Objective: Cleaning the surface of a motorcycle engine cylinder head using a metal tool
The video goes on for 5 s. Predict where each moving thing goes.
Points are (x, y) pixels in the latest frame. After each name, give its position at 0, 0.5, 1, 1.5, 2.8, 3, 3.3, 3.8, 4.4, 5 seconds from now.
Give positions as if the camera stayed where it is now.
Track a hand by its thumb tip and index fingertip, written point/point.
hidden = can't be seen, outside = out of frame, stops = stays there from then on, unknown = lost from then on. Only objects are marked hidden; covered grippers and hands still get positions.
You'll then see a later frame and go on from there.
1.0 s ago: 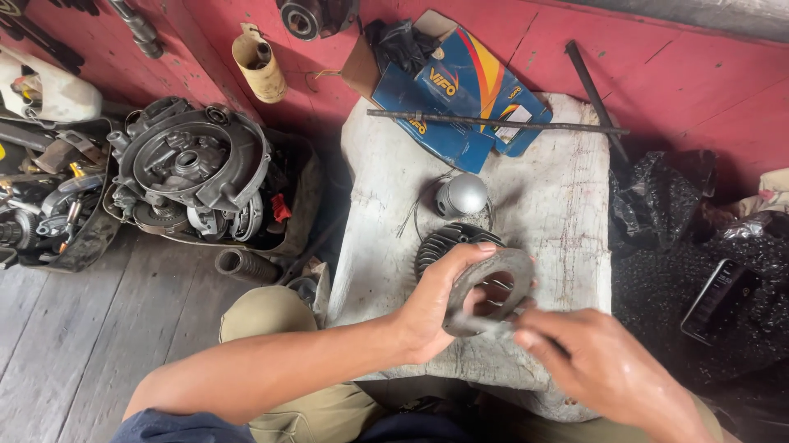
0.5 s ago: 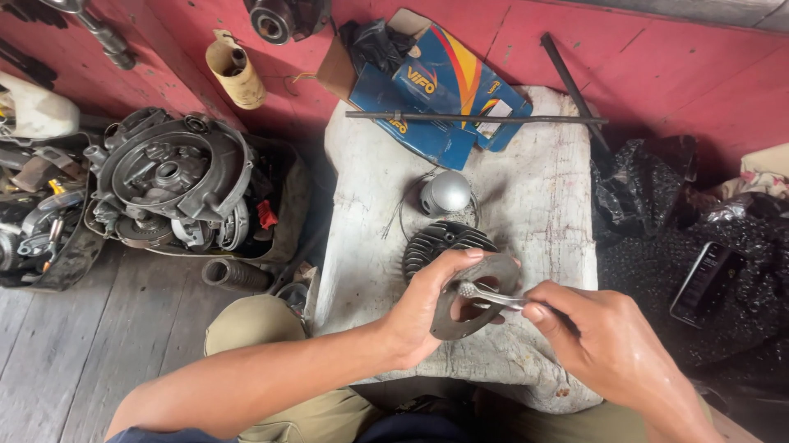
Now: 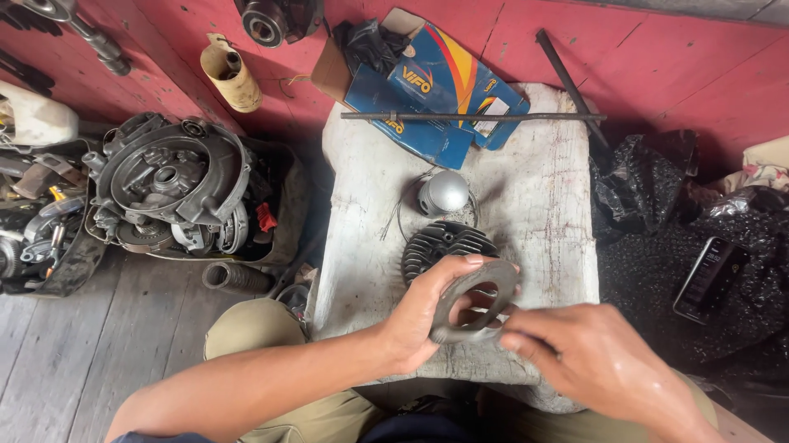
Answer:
small toothbrush-like cleaning tool: (496, 330) (502, 315) (512, 299) (495, 334) (513, 306) (498, 322) (503, 319) (494, 338) (492, 334) (499, 325)
right hand: (506, 346)/(503, 331) (516, 324)/(523, 329) (533, 311)/(534, 317) (504, 349)/(511, 344) (535, 315)/(532, 315) (515, 332)/(520, 333) (521, 328)/(525, 331) (507, 348)/(513, 340) (508, 345)/(505, 330) (516, 338)/(512, 323)

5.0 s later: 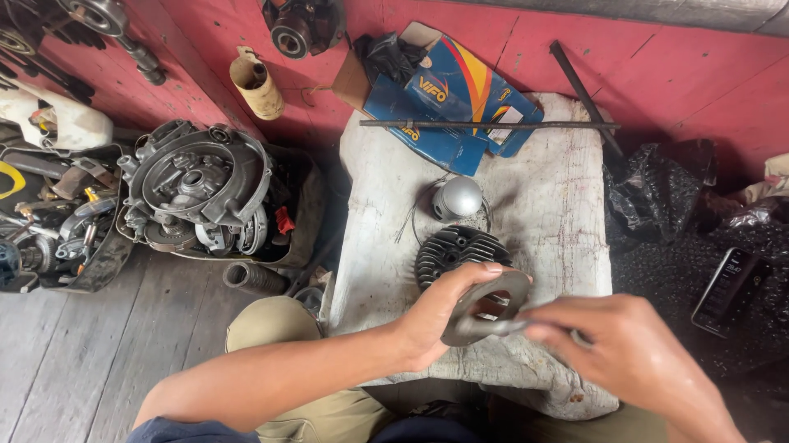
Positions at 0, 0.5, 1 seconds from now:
small toothbrush-like cleaning tool: (513, 326) (500, 345) (518, 340)
right hand: (529, 338)/(526, 324) (515, 355)/(516, 345) (537, 347)/(525, 333)

